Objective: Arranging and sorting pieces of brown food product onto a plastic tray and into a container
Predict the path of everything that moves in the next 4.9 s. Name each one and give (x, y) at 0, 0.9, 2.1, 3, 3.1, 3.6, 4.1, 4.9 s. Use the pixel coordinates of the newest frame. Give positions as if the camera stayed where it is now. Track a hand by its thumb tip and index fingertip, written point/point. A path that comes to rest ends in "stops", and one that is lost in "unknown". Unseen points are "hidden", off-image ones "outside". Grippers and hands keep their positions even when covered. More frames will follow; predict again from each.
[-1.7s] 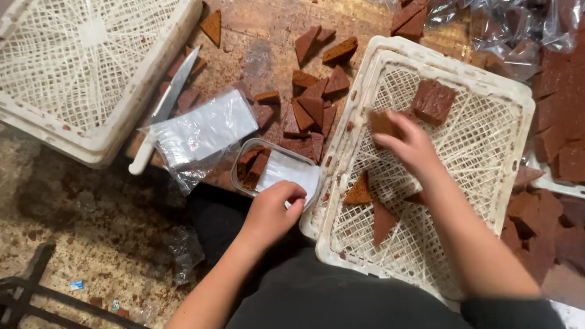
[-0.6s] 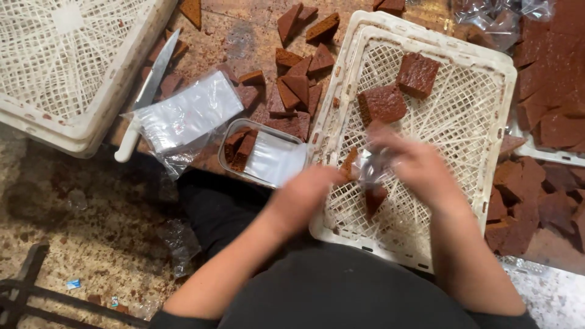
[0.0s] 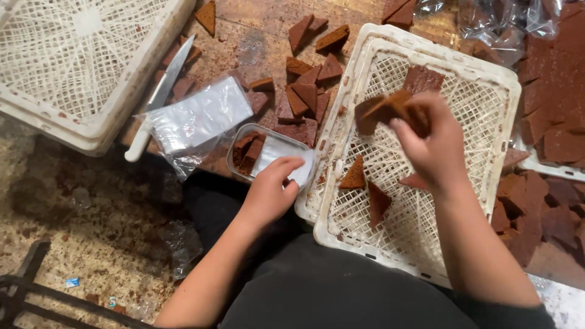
square brown cake block: (423, 81) (423, 81) (411, 118) (371, 196) (366, 197) (363, 208) (371, 168) hidden
glossy brown cake block: (388, 110) (365, 116) hidden hidden hidden hidden hidden hidden
glossy brown cake triangle: hidden hidden hidden (353, 155) (353, 155) (353, 155) (353, 155) (322, 159)
left hand: (293, 181)/(303, 163) (298, 177)/(300, 174) (288, 179)/(293, 174) (316, 170)/(317, 173) (323, 183)/(330, 187) (329, 196)/(342, 189) (349, 209)/(376, 199) (305, 171)/(322, 139)
right hand: (389, 129)/(404, 111) (359, 131)/(365, 114) (421, 108)/(434, 98) (363, 219)/(384, 227) (358, 220)/(371, 227) (368, 232)/(382, 235) (380, 201)/(367, 155) (344, 183)/(324, 161)

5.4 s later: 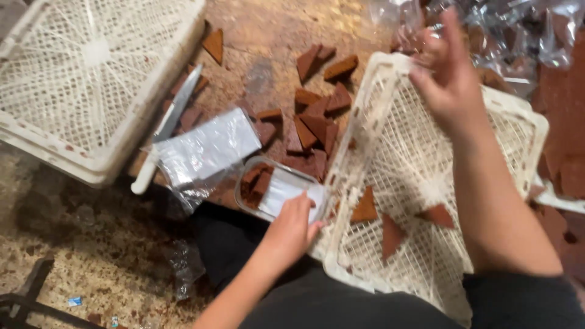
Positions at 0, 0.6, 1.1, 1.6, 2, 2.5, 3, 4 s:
thick brown cake block: hidden (410, 21) outside (429, 253) stops
left hand: (321, 225)/(313, 207) (325, 222)/(315, 210) (324, 213)/(314, 207) (317, 217)/(307, 216) (312, 213)/(309, 217) (308, 209)/(310, 216) (301, 210)/(311, 197) (301, 212)/(297, 207)
right hand: (412, 70)/(451, 15) (388, 48)/(398, 15) (483, 7)/outside (432, 43)/(437, 27) (407, 39)/(408, 23) (367, 25)/(376, 1) (438, 185)/(430, 149) (309, 85)/(305, 69)

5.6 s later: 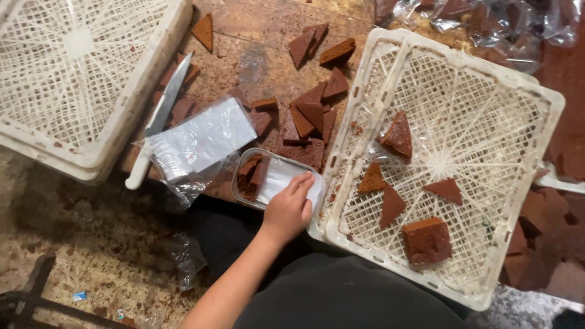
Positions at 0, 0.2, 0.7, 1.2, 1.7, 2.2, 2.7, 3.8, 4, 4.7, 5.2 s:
thick brown cake block: (426, 240) (426, 240) (426, 240) (426, 240) (426, 240) (426, 240) (426, 240) (415, 240) (464, 207) (472, 237) (466, 219)
orange-edged cake wedge: (337, 52) (337, 52) (335, 34) (335, 187) (332, 205) (332, 205) (333, 207) hidden hidden hidden hidden
left hand: (303, 200)/(313, 179) (304, 199)/(313, 178) (305, 201)/(313, 176) (315, 201)/(327, 165) (315, 216)/(325, 182) (361, 237)/(397, 220) (307, 207)/(305, 205) (304, 204)/(311, 200) (316, 205)/(317, 199) (320, 214)/(331, 201) (313, 213)/(322, 201)

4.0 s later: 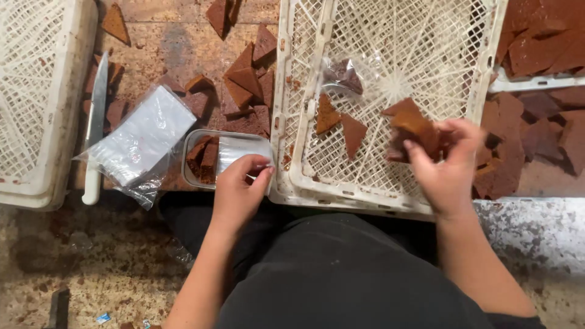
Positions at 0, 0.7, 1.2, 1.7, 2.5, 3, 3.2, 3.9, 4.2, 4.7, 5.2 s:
stacked white lattice trays: (393, 87) (393, 87) (393, 87) (393, 87) (393, 87) (394, 92) (385, 105) (380, 105) stops
orange-brown cake triangle: (326, 115) (326, 115) (326, 115) (326, 115) (326, 115) (326, 115) (329, 135) (367, 137) (282, 102) (187, 60) (187, 60)
small brown cake triangle: (399, 109) (399, 109) (399, 109) (399, 109) (399, 109) (399, 109) (399, 109) (379, 132) (244, 89) hidden hidden
cake triangle in clear bag: (344, 76) (344, 76) (344, 76) (344, 76) (344, 76) (344, 76) (344, 76) (344, 76) (344, 76) (305, 114) (352, 117)
thick brown cake block: (414, 133) (413, 157) (416, 143) (333, 161) hidden hidden hidden hidden hidden hidden hidden
left hand: (269, 169)/(268, 163) (274, 177)/(280, 160) (265, 177)/(272, 163) (297, 189)/(304, 147) (279, 230)/(275, 224) (281, 171)/(272, 149) (282, 169)/(275, 145) (279, 229)/(269, 236) (248, 217)/(245, 218) (242, 208)/(243, 208) (242, 209)/(244, 210)
right hand: (403, 147)/(433, 130) (427, 133)/(416, 106) (422, 156)/(426, 138) (353, 180)/(346, 172) (364, 129)/(371, 105) (325, 132)/(336, 127) (333, 137)/(335, 121) (362, 155)/(367, 146) (331, 154)/(327, 123) (301, 133)/(300, 125) (341, 111)/(337, 113)

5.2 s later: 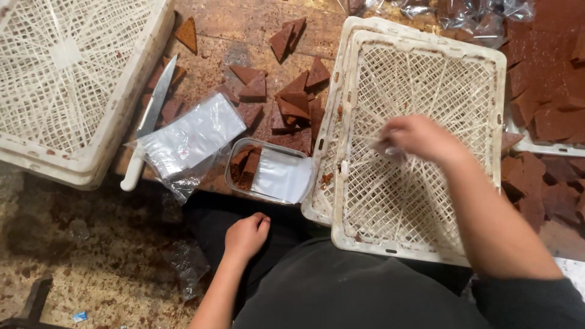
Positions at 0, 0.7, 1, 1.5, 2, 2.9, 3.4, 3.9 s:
stacked white lattice trays: (416, 143) (416, 143) (419, 146) (405, 139) (421, 129) (69, 84) (19, 57) (46, 42)
white tray of sliced brown cake: (547, 75) (542, 80) (542, 88) (546, 76) (546, 76) (546, 76) (546, 76) (537, 74)
left hand: (267, 219)/(267, 221) (270, 224)/(268, 224) (332, 244)/(331, 240) (311, 225)/(306, 201) (346, 216)/(340, 195) (10, 151)/(3, 120) (3, 152)/(3, 161) (66, 220)/(42, 225)
right hand: (386, 141)/(379, 142) (562, 138)/(546, 143) (560, 139)/(559, 146) (474, 207)/(483, 200) (498, 215)/(477, 209) (228, 143)/(228, 65) (403, 133)/(398, 128) (545, 158)/(545, 158)

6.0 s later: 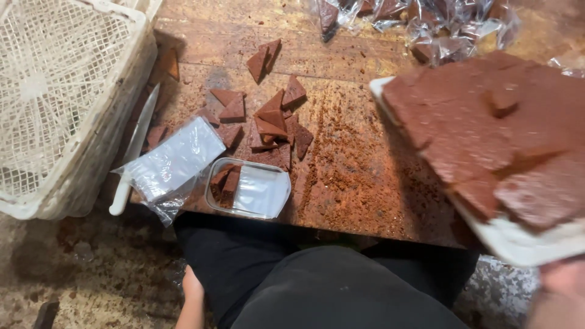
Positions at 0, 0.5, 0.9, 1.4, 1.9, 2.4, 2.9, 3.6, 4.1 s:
white tray of sliced brown cake: (498, 142) (421, 115) (387, 164) (383, 155) (381, 164) stops
brown cake wedge: (523, 163) (523, 163) (523, 163) (523, 163) (523, 163) (420, 178) (339, 190) (373, 184) (365, 198)
left hand: (195, 260)/(192, 263) (186, 260)/(190, 262) (190, 250)/(183, 249) (232, 249)/(225, 262) (286, 198)/(279, 193) (272, 199)/(270, 192) (278, 198)/(286, 193) (289, 207)/(301, 184) (307, 207)/(319, 196)
right hand: (565, 217)/(559, 202) (389, 193)/(391, 187) (372, 260)/(357, 262) (388, 245)/(385, 268) (361, 266)/(355, 261) (337, 237)/(322, 212) (345, 204)/(346, 191) (377, 195)/(382, 178) (376, 195)/(357, 180)

